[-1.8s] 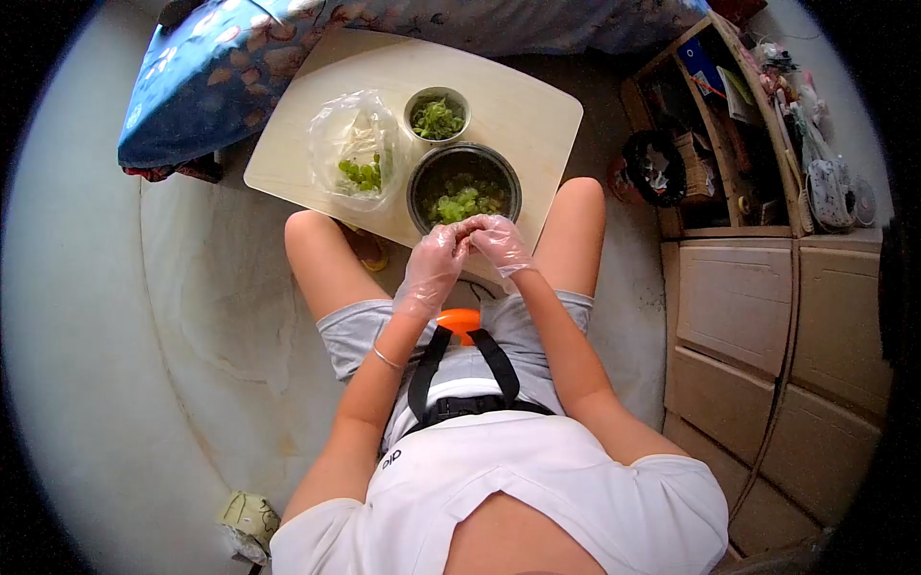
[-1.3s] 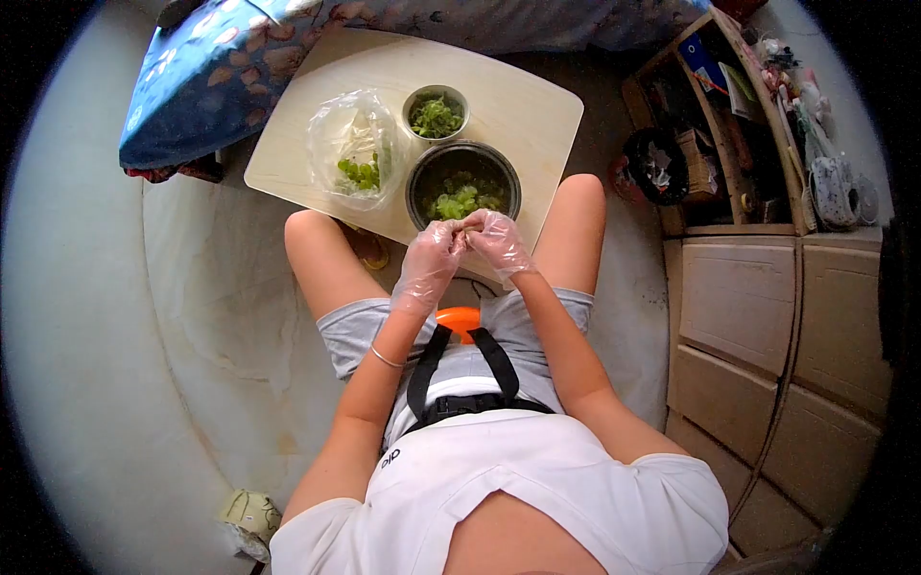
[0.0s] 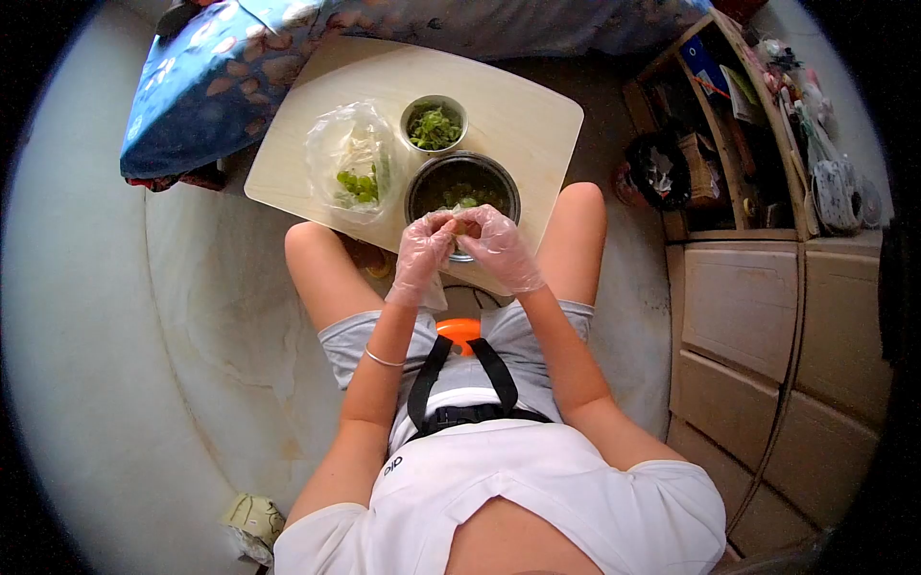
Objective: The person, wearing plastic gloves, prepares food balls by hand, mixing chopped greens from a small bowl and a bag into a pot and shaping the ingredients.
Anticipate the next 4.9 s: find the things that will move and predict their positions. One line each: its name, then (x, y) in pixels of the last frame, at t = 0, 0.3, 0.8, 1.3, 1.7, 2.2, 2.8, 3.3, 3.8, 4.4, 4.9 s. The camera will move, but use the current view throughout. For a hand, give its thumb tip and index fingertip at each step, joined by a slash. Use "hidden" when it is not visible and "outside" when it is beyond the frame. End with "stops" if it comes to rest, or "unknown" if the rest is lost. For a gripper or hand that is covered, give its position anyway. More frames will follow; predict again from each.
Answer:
left hand: (454, 222)/(458, 219) (458, 228)/(465, 223) (452, 232)/(463, 222) (456, 232)/(463, 227) (461, 234)/(469, 229) (460, 234)/(464, 224) (455, 229)/(465, 230) (450, 226)/(454, 223) (421, 219)/(428, 221) (386, 219)/(391, 219) (370, 177)/(365, 174)
right hand: (463, 236)/(459, 219) (470, 230)/(463, 221) (475, 229)/(465, 223) (482, 224)/(478, 212) (471, 233)/(467, 224) (469, 234)/(464, 227) (479, 233)/(469, 224) (492, 216)/(485, 211) (483, 107)/(476, 109) (453, 121)/(449, 120) (477, 222)/(474, 225)

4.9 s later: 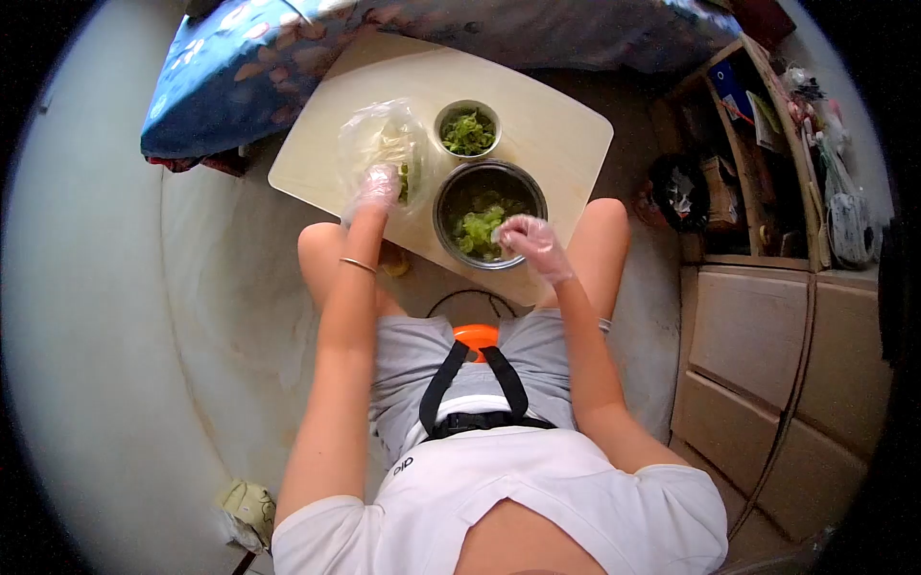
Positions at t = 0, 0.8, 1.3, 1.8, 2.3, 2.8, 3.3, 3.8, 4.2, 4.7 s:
green grape: hidden (476, 222) (494, 230) (491, 234) (487, 230) (482, 233) (483, 232) (479, 233) (487, 236) (491, 234)
left hand: (399, 179)/(393, 175) (464, 225)/(474, 213) (486, 237)/(486, 220) (482, 237)/(486, 226) (481, 235)/(484, 224) (471, 231)/(477, 221) (465, 227)/(470, 221) (464, 226)/(471, 220) (467, 229)/(478, 224) (482, 238)/(484, 225)
right hand: (506, 234)/(502, 236) (480, 235)/(476, 211) (498, 239)/(494, 217) (495, 241)/(488, 224) (493, 240)/(482, 228) (488, 240)/(477, 225) (491, 239)/(480, 223) (501, 234)/(489, 216) stops

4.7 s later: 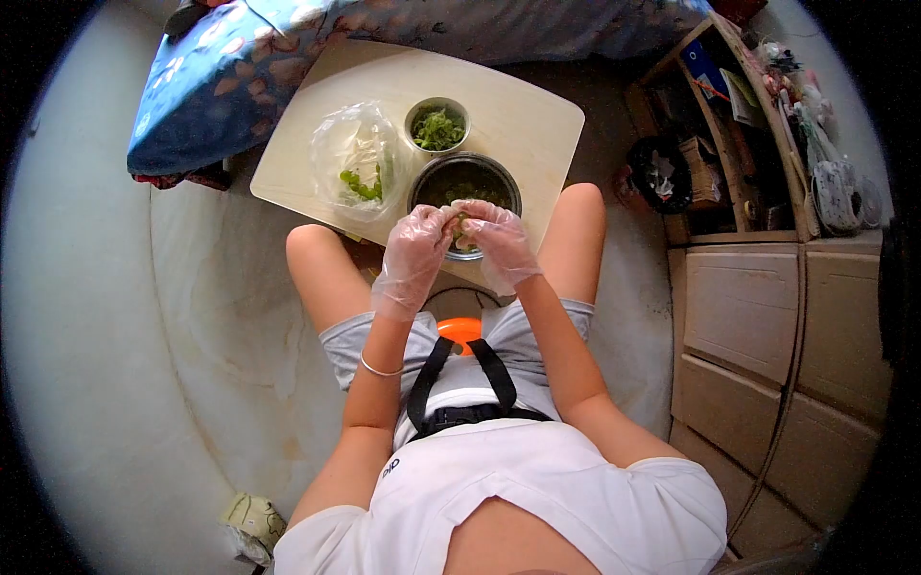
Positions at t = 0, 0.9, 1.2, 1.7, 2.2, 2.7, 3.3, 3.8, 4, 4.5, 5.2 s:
right hand: (466, 224)/(457, 209) (469, 224)/(461, 211) (484, 219)/(471, 204) (482, 218)/(467, 201) (471, 225)/(468, 215) (472, 230)/(465, 222) (472, 234)/(464, 225) (467, 231)/(460, 225) (467, 230)/(461, 226) (464, 228)/(456, 218) (458, 222)/(456, 222)

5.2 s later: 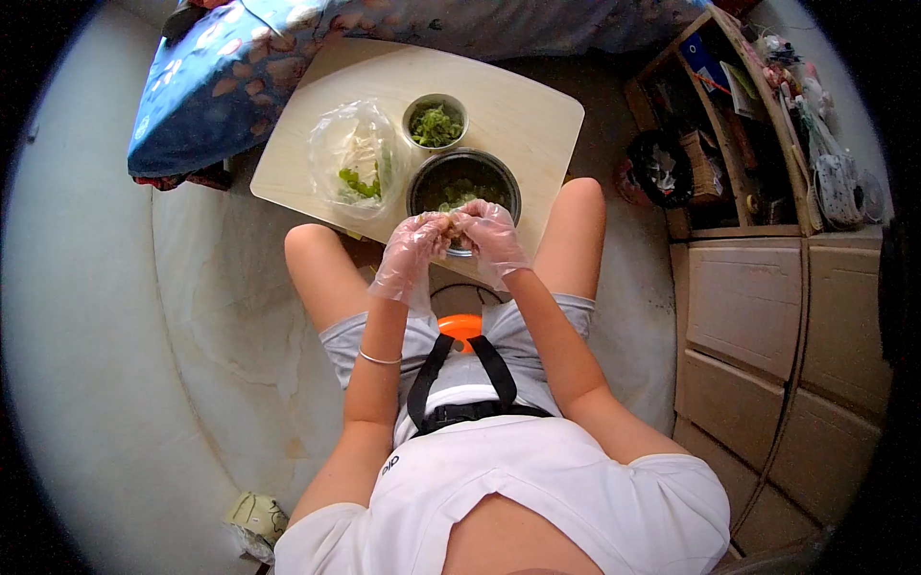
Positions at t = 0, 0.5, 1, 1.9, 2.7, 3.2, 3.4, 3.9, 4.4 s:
green grape: hidden hidden hidden (475, 232) (458, 227) (450, 228) stops
left hand: (442, 218)/(448, 223) (423, 196)/(431, 196) (424, 113)/(426, 110) (419, 97)/(430, 102) (453, 234)/(455, 220) (445, 235)/(443, 223) (441, 234)/(441, 218) (446, 230)/(451, 225) (447, 234)/(452, 237)
right hand: (455, 216)/(453, 217) (474, 211)/(463, 207) (481, 219)/(468, 209) (471, 232)/(458, 214) (460, 229)/(448, 220) (455, 234)/(444, 224) (451, 236)/(437, 225) (455, 231)/(451, 219) (452, 238)/(449, 229)

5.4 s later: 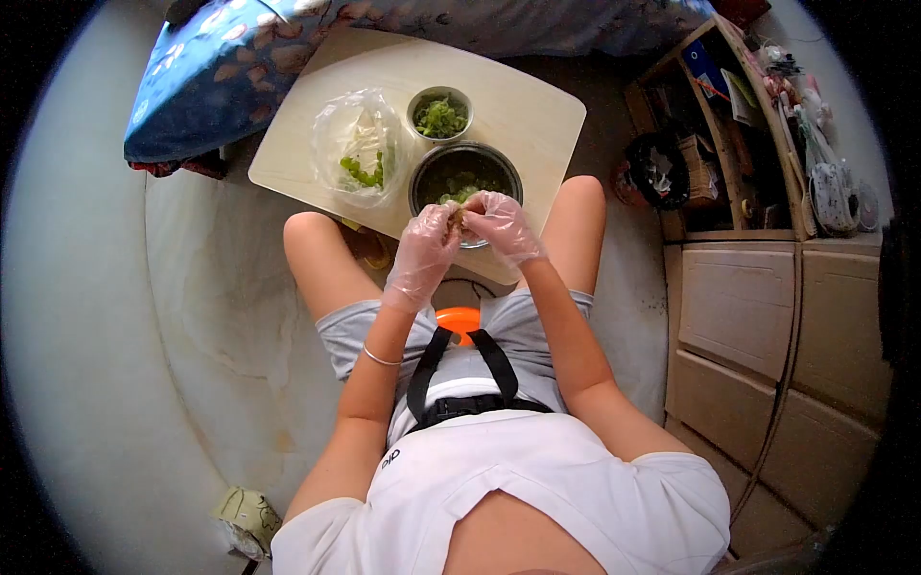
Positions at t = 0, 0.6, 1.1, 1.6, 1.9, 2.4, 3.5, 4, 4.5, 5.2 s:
left hand: (456, 227)/(455, 210) (452, 221)/(450, 206) (444, 214)/(450, 210) (448, 216)/(457, 212) (452, 219)/(462, 213) (449, 216)/(459, 218) (458, 221)/(463, 221) (455, 216)/(466, 217) (449, 214)/(461, 211) (430, 211)/(436, 200)
right hand: (465, 215)/(463, 217) (463, 219)/(458, 220) (466, 215)/(458, 214) (469, 212)/(464, 210) (469, 216)/(470, 211) (470, 210)/(467, 196) (465, 229)/(469, 218) (480, 211)/(470, 208) (489, 205)/(483, 198) (486, 147)/(476, 142)

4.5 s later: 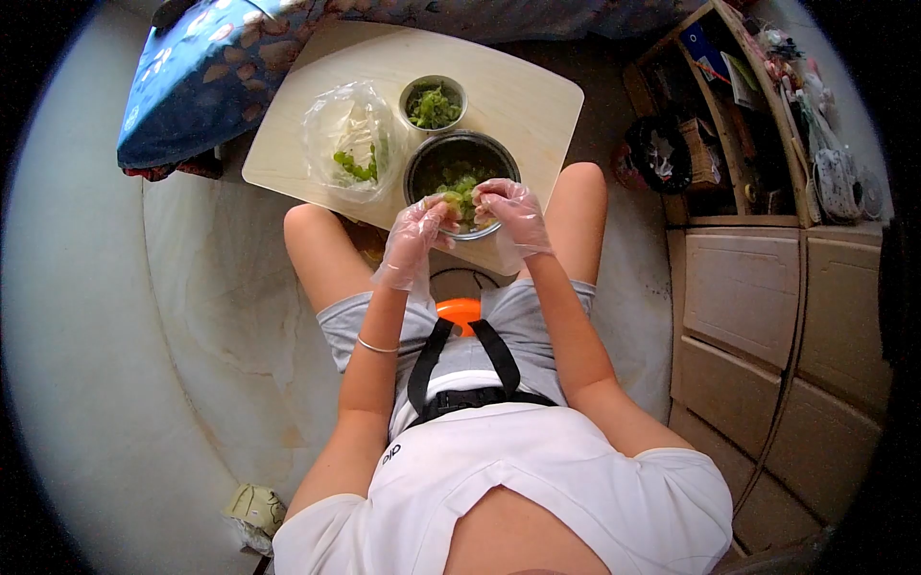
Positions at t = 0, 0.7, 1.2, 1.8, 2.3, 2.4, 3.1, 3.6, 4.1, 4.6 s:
left hand: (444, 207)/(456, 203) (425, 204)/(431, 192) (417, 205)/(415, 185) (350, 161)/(351, 153) (358, 162)/(360, 170) (363, 165)/(360, 167) (423, 234)/(423, 208) (429, 231)/(429, 211) (435, 232)/(436, 215) (418, 223)/(421, 213)
right hand: (485, 196)/(479, 189) (480, 137)/(470, 132) (454, 98)/(446, 94) (474, 187)/(472, 194) (483, 187)/(478, 192) (482, 187)/(477, 193) (425, 226)/(418, 216) (440, 221)/(427, 216) (447, 222)/(431, 217) (532, 150)/(533, 131)

